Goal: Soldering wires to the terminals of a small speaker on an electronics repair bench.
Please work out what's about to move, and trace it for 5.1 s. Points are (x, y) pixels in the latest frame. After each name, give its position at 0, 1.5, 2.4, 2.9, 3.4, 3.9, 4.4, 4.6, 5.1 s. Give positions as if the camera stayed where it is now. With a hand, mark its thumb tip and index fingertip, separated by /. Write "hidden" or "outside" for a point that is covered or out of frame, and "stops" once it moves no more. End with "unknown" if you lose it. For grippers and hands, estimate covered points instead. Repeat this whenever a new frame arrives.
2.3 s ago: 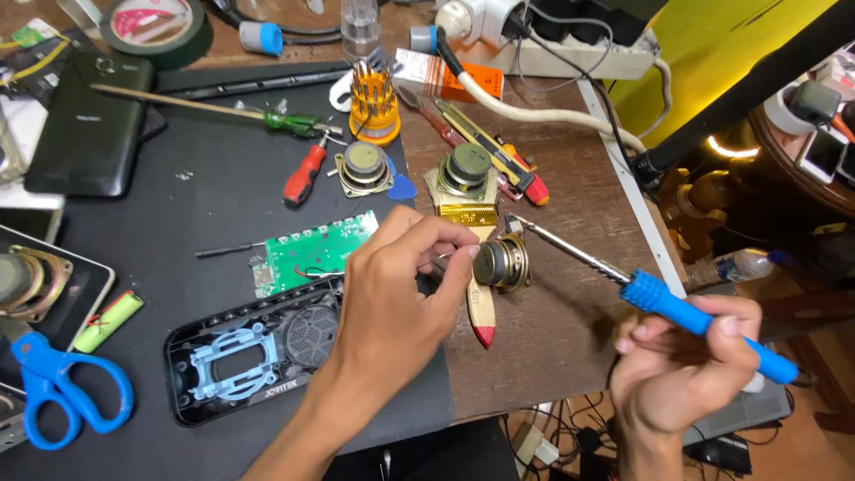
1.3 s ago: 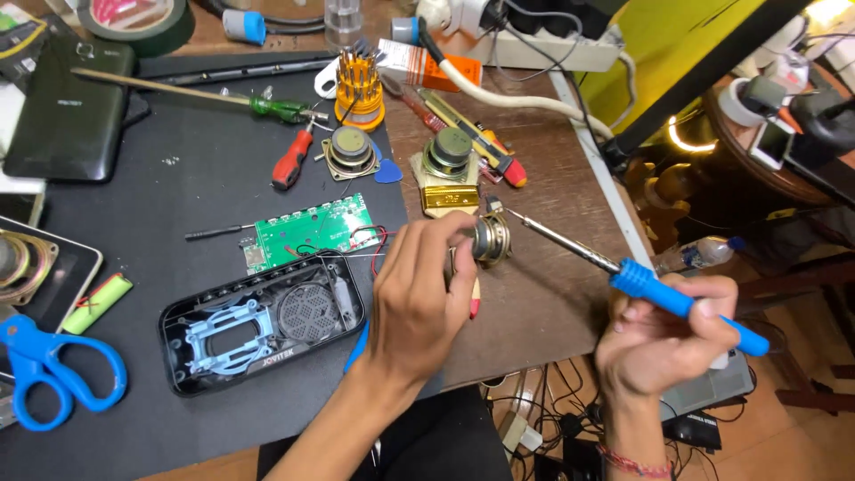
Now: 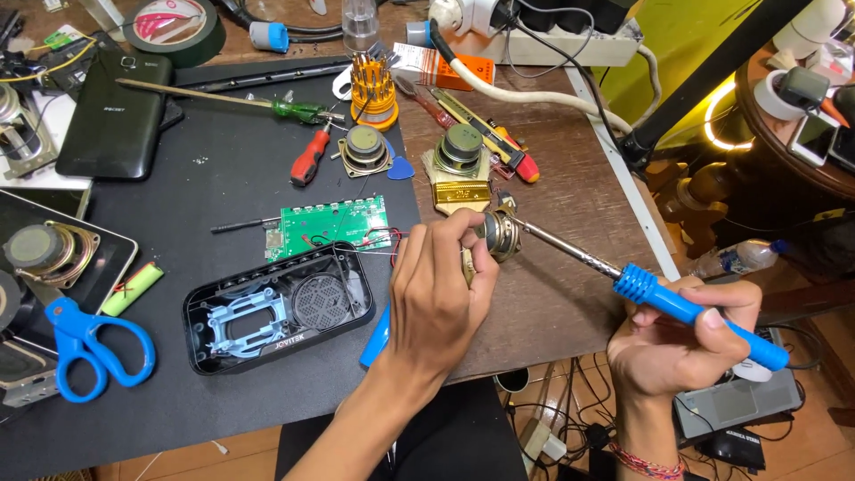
blue-handled soldering iron: (644, 287) (636, 291) (634, 290) (634, 290) (651, 278) (623, 255) (621, 259) stops
thin piece of solder wire: (381, 253) (380, 250) (381, 248) (382, 249) (425, 233) (384, 161) (368, 154) (390, 199) (390, 196)
left hand: (468, 237)/(477, 219) (473, 232)/(481, 214) (478, 225)/(482, 209) (479, 225)/(483, 209) (429, 227)/(416, 216) (363, 183)/(355, 196) (350, 186)/(348, 189) (368, 200)/(377, 203) (372, 195)/(379, 203)
right hand: (709, 310)/(687, 302) (701, 321)/(685, 307) (696, 320)/(684, 306) (695, 321)/(686, 308) (714, 315)/(698, 298) (687, 292)/(666, 276) (686, 295)/(668, 279) (687, 294)/(662, 279) (686, 294)/(661, 277)

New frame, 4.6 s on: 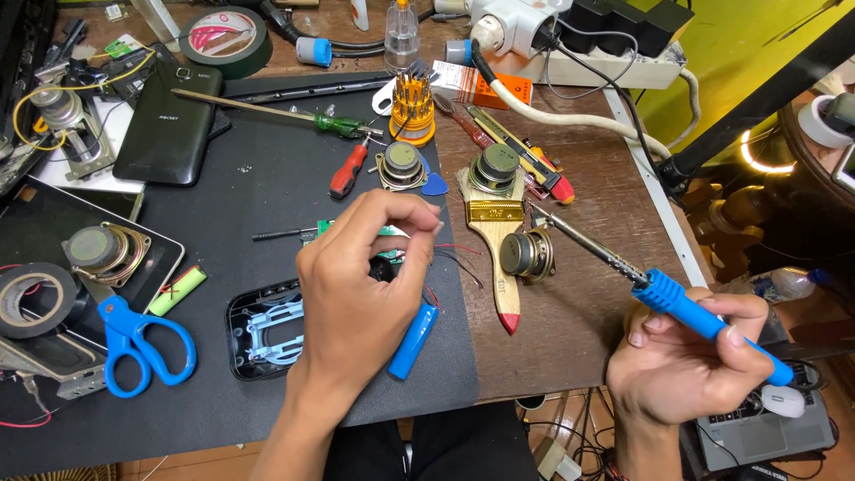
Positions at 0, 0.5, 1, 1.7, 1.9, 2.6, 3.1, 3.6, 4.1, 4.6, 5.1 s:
blue-handled soldering iron: (661, 293) (660, 292) (677, 298) (689, 302) (666, 285) (612, 272) (521, 265) (494, 259) (514, 257) (529, 258) (532, 263)
green circuit board: (378, 242) (378, 242) (378, 242) (378, 242) (378, 242) (368, 237) (369, 239) (374, 242) (375, 201) (394, 196) (394, 197)
thin piece of solder wire: (440, 226) (441, 223) (513, 238) (516, 215) hidden hidden hidden hidden hidden hidden hidden
left hand: (418, 225)/(428, 230) (422, 221)/(430, 230) (496, 254)/(502, 238) (497, 224)/(503, 213) (503, 233)/(515, 218) (348, 259)/(346, 208) (349, 256)/(350, 213) (361, 264)/(357, 224) (351, 203)/(363, 175) (365, 189)/(384, 178) (330, 189)/(383, 186)
right hand: (733, 334)/(706, 316) (732, 334)/(705, 313) (746, 340)/(721, 325) (762, 342)/(737, 329) (731, 329)/(714, 313) (671, 315)/(653, 295) (562, 316)/(560, 285) (538, 309)/(526, 281) (553, 312)/(544, 283) (564, 314)/(555, 285) (570, 320)/(560, 292)

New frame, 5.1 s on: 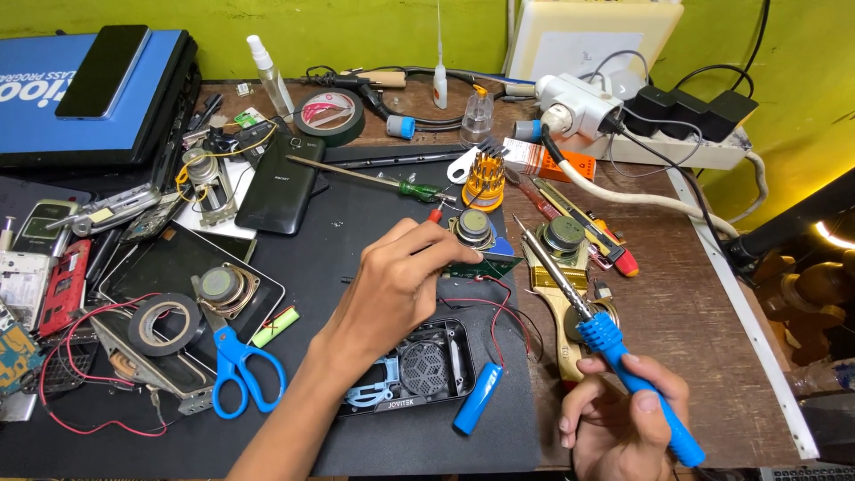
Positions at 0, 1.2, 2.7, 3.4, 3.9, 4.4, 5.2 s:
green circuit board: (481, 266) (477, 271) (468, 279) (469, 286) stops
left hand: (424, 254)/(473, 256) (419, 256)/(468, 264) (440, 254)/(465, 257) (448, 258)/(468, 257) (443, 261)/(467, 258) (443, 263)/(465, 263) (439, 274)/(465, 278)

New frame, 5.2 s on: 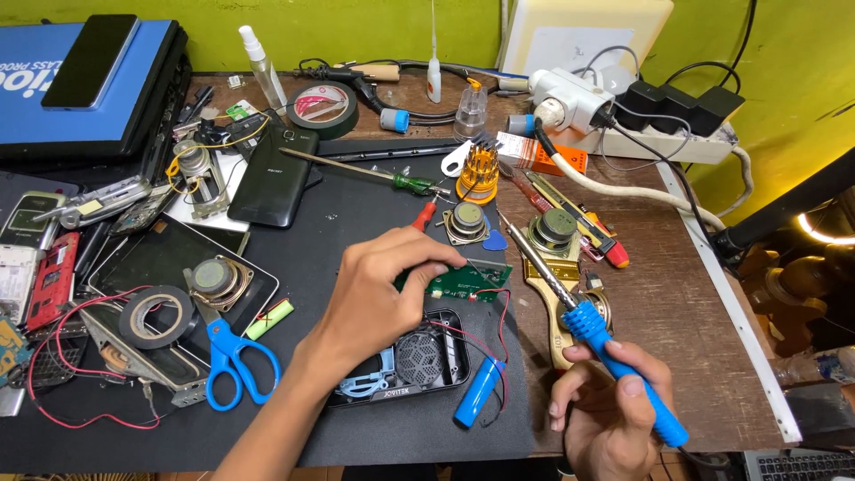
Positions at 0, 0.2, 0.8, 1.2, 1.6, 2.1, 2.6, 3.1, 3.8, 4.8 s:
blue-handled soldering iron: (585, 323) (586, 322) (584, 323) (583, 322) (586, 324) (585, 324) (581, 325) (679, 332) (760, 351) (751, 388)
green circuit board: (461, 279) (475, 286) (453, 276) (456, 273) (452, 260) (429, 266) (410, 250) (402, 257) stops
left hand: (434, 263)/(460, 267) (422, 269)/(454, 286) (431, 270)/(435, 296) (432, 262)/(434, 290) (433, 257)/(423, 236) (393, 262)/(411, 249) (378, 230)/(382, 223) (554, 324)/(554, 332) (583, 316)/(584, 322) (567, 303)/(576, 314)
right hand: (628, 380)/(613, 352) (630, 379)/(613, 352) (628, 378)/(612, 349) (628, 378)/(611, 348) (629, 377)/(613, 350) (630, 376)/(610, 349) (628, 372)/(606, 345) (732, 391)/(704, 357) (841, 385)/(794, 365) (836, 430)/(808, 414)

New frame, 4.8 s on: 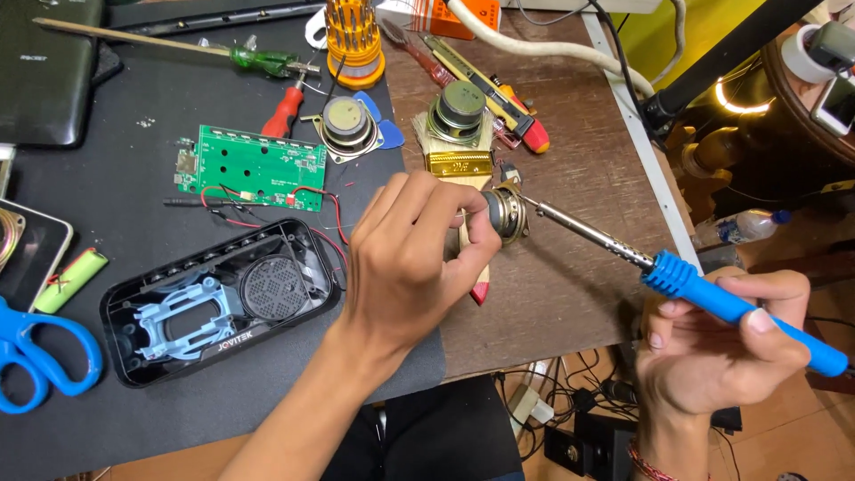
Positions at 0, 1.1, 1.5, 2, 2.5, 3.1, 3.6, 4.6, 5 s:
blue-handled soldering iron: (672, 275) (660, 283) (662, 285) (662, 293) (661, 294) (668, 296) (660, 293) stops
thin piece of solder wire: hidden (471, 219) (473, 195) (468, 205) (463, 214) stops
left hand: (461, 205)/(470, 218) (468, 212)/(463, 223) (458, 204)/(454, 202) (486, 231)/(469, 194) (490, 232)/(460, 178) (492, 233)/(457, 198) (465, 211)/(470, 218) stops
right hand: (757, 311)/(728, 295) (734, 323)/(719, 304) (738, 333)/(724, 308) (741, 348)/(724, 321) (741, 356)/(726, 326) (751, 363)/(727, 322) (742, 346)/(722, 320) (729, 342)/(715, 315) (731, 341)/(715, 315)

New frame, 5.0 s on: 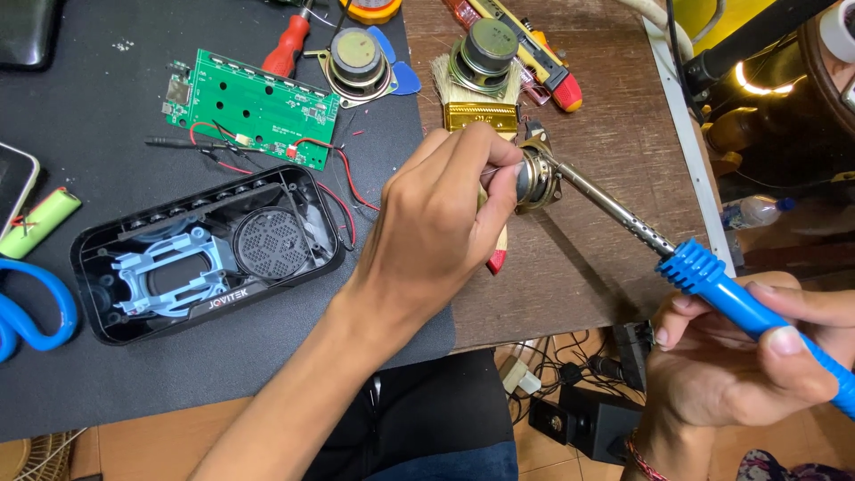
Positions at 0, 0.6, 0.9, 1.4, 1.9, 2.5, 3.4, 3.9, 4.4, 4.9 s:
left hand: (504, 167)/(507, 170) (508, 163)/(508, 174) (505, 160)/(519, 159) (485, 174)/(515, 148) (489, 171)/(520, 148) (499, 168)/(524, 153) (499, 162)/(524, 160) (494, 156)/(522, 155) (498, 163)/(527, 164) (499, 164)/(526, 163)
right hand: (781, 326)/(759, 297) (774, 331)/(756, 302) (773, 334)/(755, 305) (772, 336)/(754, 306) (773, 333)/(752, 304) (774, 332)/(756, 303) (769, 332)/(759, 300) (773, 334)/(754, 304) (768, 340)/(756, 307) (766, 344)/(748, 311)

